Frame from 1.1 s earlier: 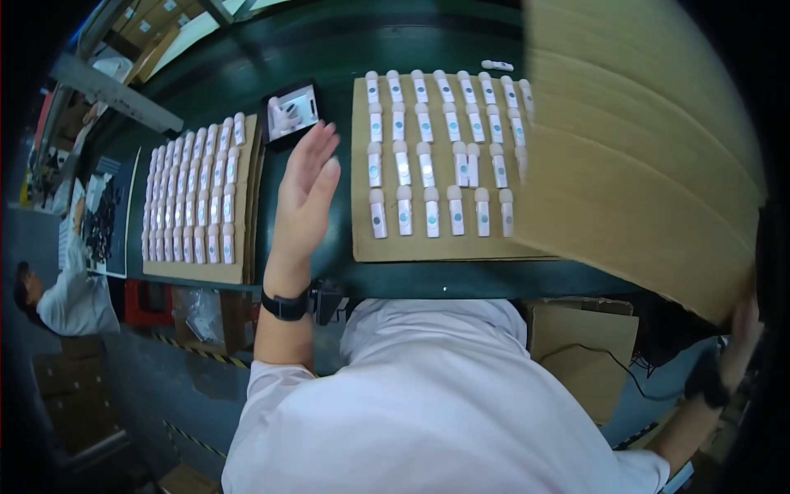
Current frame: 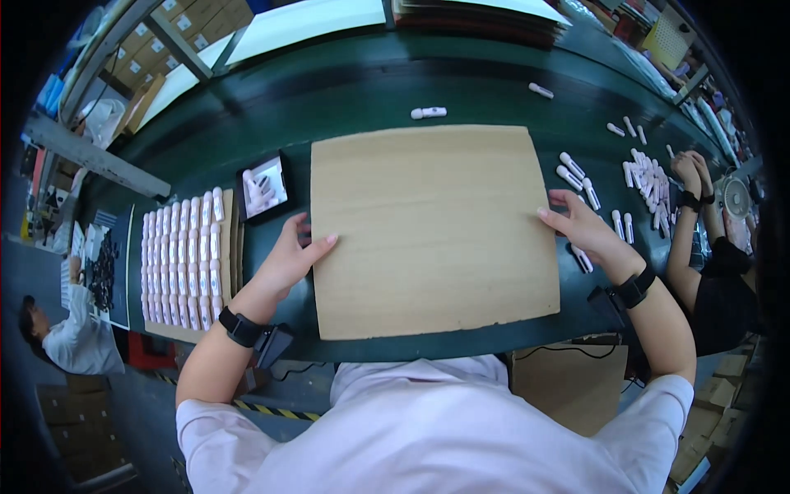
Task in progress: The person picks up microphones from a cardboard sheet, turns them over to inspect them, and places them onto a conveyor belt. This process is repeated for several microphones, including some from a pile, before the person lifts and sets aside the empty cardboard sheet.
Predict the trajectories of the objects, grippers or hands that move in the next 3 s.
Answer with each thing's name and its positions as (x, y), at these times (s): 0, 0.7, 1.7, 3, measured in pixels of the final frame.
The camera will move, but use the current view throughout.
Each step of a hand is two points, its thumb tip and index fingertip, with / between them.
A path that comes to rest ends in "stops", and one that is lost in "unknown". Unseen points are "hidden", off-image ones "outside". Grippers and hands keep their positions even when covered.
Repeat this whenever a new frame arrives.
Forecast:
small pale pink microphone: (428, 112) (428, 112) (463, 81) hidden
left hand: (334, 237)/(306, 212) (373, 97)/(361, 97) (429, 93)/(417, 91) (349, 233)/(331, 215)
right hand: (539, 210)/(545, 197) (534, 103)/(533, 86) (571, 127)/(569, 97) (525, 226)/(528, 207)

